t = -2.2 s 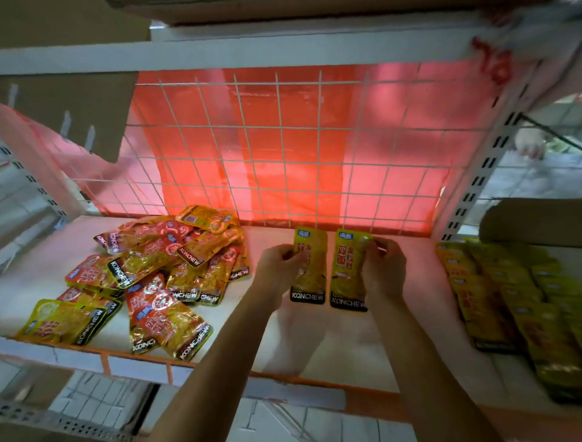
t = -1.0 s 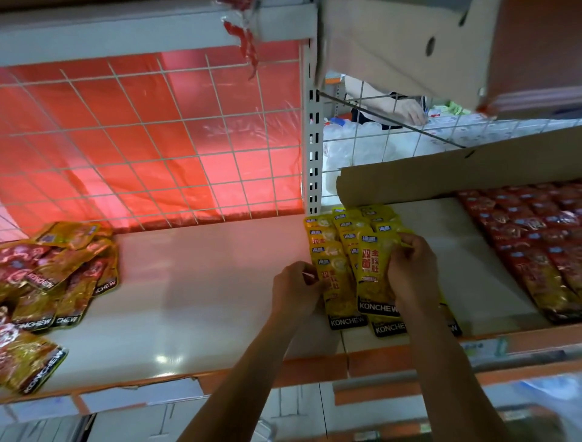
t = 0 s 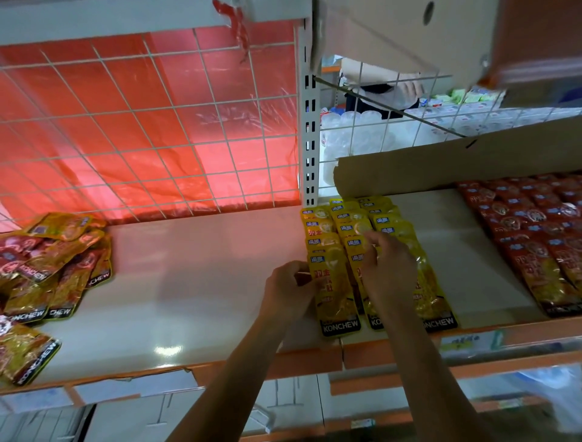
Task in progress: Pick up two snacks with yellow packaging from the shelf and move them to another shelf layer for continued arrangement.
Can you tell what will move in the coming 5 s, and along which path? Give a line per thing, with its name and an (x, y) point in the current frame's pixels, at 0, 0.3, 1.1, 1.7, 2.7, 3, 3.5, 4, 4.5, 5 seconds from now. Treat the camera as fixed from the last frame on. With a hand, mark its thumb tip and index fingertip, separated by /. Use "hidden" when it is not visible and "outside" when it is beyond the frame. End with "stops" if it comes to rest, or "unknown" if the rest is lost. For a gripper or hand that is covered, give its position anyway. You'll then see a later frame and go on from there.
yellow snack packet: (366, 283) (364, 285) (384, 290) stops
yellow snack packet: (102, 262) (102, 262) (102, 262) (102, 262) (132, 247) (200, 242) (275, 238) (291, 228) (277, 218) (279, 209)
yellow snack packet: (56, 256) (56, 256) (56, 256) (56, 256) (156, 251) (217, 240) (309, 220) (327, 219) (292, 216) (287, 231)
left hand: (324, 275)/(319, 269) (325, 280)/(317, 270) (235, 265)/(222, 248) (66, 270)/(53, 265) (140, 248)/(119, 245) (189, 241)/(191, 234) (271, 240)/(270, 229) (292, 231)/(287, 223) (296, 220)/(290, 209) (287, 230)/(279, 220)
right hand: (370, 246)/(365, 230) (369, 253)/(366, 234) (255, 268)/(252, 248) (103, 275)/(118, 257) (163, 252)/(175, 247) (222, 222)/(235, 233) (321, 216)/(327, 222) (334, 222)/(339, 219) (305, 217)/(307, 211) (318, 230)/(319, 216)

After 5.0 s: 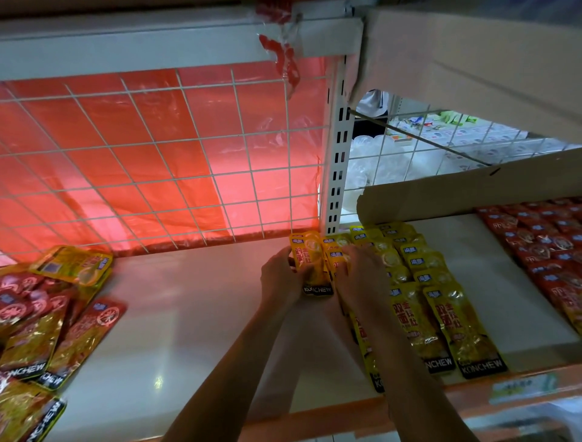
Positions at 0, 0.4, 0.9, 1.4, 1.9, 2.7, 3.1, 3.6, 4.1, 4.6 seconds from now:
yellow snack packet: (313, 263) (313, 267) (304, 253) stops
yellow snack packet: hidden hidden hidden hidden hidden (181, 271) (237, 260) (303, 279) (314, 282) (310, 281)
yellow snack packet: (73, 264) (73, 264) (73, 264) (73, 264) (75, 260) (176, 267) (264, 287) (343, 280) (356, 285) (341, 292)
left hand: (312, 262)/(301, 250) (314, 263)/(297, 260) (245, 256)/(232, 241) (117, 283)/(103, 268) (81, 284)/(70, 277) (160, 259)/(165, 242) (219, 254)/(228, 258) (293, 270)/(292, 272) (303, 269)/(298, 267) (307, 264)/(300, 260)
right hand: (345, 262)/(344, 246) (343, 263)/(343, 246) (263, 268)/(263, 249) (133, 296)/(144, 275) (86, 271)/(115, 267) (189, 239)/(176, 245) (287, 247)/(271, 258) (348, 258)/(349, 253) (362, 257)/(365, 251) (346, 260)/(346, 258)

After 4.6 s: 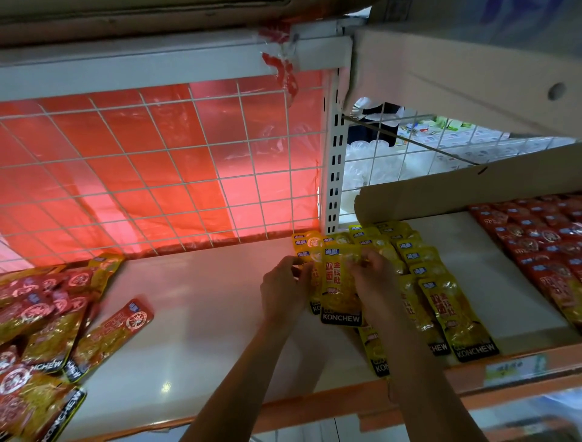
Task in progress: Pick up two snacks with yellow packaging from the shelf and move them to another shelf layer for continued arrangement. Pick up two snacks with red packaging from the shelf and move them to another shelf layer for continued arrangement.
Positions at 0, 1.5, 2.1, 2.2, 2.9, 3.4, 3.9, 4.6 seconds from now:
yellow snack packet: (312, 278) (310, 256) stops
yellow snack packet: (341, 284) (323, 301) stops
red snack packet: (18, 324) (18, 324) (18, 324) outside (117, 315) (200, 295) (325, 280) (454, 249)
red snack packet: (109, 340) (109, 340) (104, 344) (101, 346) (149, 334) (208, 303) (353, 277) (508, 248)
left hand: (308, 260)/(302, 257) (242, 282)/(233, 271) (35, 330)/(27, 326) (15, 325)/(13, 323) (96, 319)/(83, 317) (189, 307)/(169, 295) (322, 280)/(322, 269) (466, 263)/(468, 233)
right hand: (345, 255)/(345, 254) (262, 283)/(263, 259) (107, 326)/(108, 302) (95, 326)/(102, 307) (135, 344)/(165, 303) (197, 317)/(206, 295) (338, 275)/(332, 270) (513, 249)/(502, 244)

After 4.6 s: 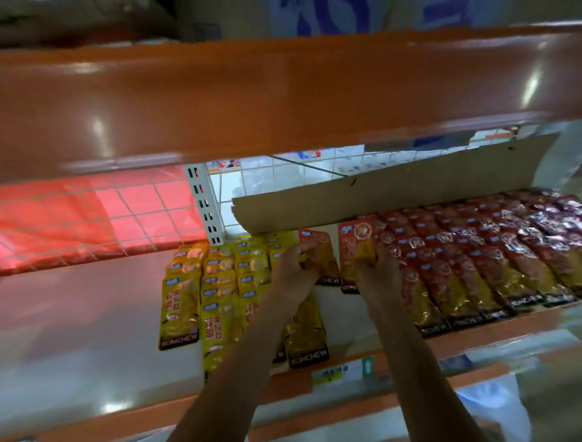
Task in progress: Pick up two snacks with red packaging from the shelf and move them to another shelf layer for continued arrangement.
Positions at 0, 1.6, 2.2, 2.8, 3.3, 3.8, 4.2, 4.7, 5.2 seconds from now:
red snack packet: (320, 257) (341, 230) (344, 224) stops
red snack packet: (357, 255) (355, 239) (356, 247) (350, 234) stops
left hand: (317, 271)/(321, 242) (341, 233)/(330, 221) (350, 243)/(342, 228) (339, 237)/(333, 226) (208, 265)/(201, 250) (18, 322)/outside outside outside outside
right hand: (358, 256)/(352, 251) (384, 240)/(384, 221) (381, 248)/(383, 235) (354, 249)/(355, 244) (219, 277)/(218, 258) (29, 334)/(37, 311) outside outside outside

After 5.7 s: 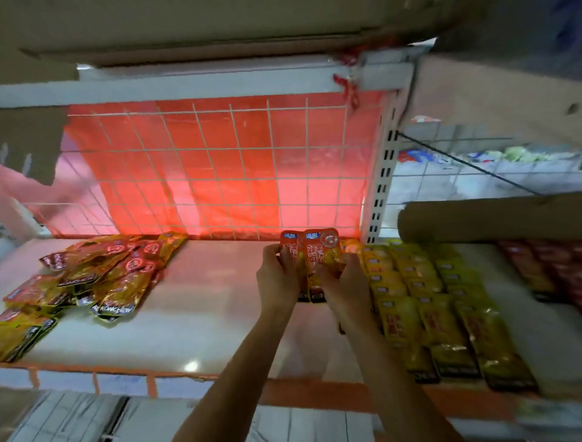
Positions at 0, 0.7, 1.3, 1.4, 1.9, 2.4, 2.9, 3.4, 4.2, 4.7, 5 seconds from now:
red snack packet: (293, 262) (461, 269) (533, 283) (532, 286) (532, 289) (534, 270) (533, 267) (533, 267) (533, 267) hidden hidden
red snack packet: (324, 262) (506, 278) outside outside outside outside (574, 307) (578, 309) (570, 308) stops
left hand: (281, 247)/(283, 250) (474, 256)/(459, 248) (539, 273)/(525, 266) (539, 275)/(521, 266) (543, 276)/(522, 271) (570, 271)/(540, 247) (562, 287)/(532, 266) (557, 288)/(527, 274) (384, 275)/(375, 255) (220, 272)/(203, 262) (128, 284)/(122, 278)
right hand: (317, 261)/(335, 256) (514, 267)/(511, 269) outside outside outside outside outside outside (400, 280)/(394, 260) (238, 287)/(238, 267) (180, 289)/(184, 270)

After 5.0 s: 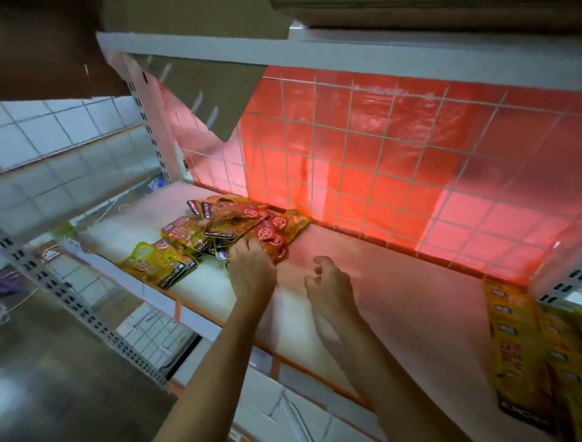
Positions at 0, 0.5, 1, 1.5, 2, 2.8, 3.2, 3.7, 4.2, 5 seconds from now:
red snack packet: hidden hidden hidden (294, 236) (341, 256) (344, 272) (376, 275) (552, 337) outside outside
red snack packet: (268, 244) (253, 257) (257, 258) (313, 244) (364, 266) (383, 286) (424, 302) outside outside outside
red snack packet: hidden hidden hidden hidden (298, 280) (295, 290) (304, 291) (304, 291) (304, 291) hidden
red snack packet: (235, 226) (239, 214) (258, 221) (247, 247) (247, 247) (247, 247) (247, 247) (247, 247) hidden hidden
left hand: (259, 253)/(253, 244) (235, 207)/(227, 192) (265, 225)/(250, 210) (297, 248)/(297, 236) (338, 275)/(346, 252) (347, 273)/(324, 263) (379, 269)/(366, 270) (550, 319)/(545, 314) outside outside
right hand: (308, 276)/(312, 256) (267, 250)/(272, 237) (273, 245)/(273, 232) (303, 232)/(298, 242) (349, 260)/(344, 267) (392, 279)/(394, 279) (437, 283)/(427, 298) outside outside outside

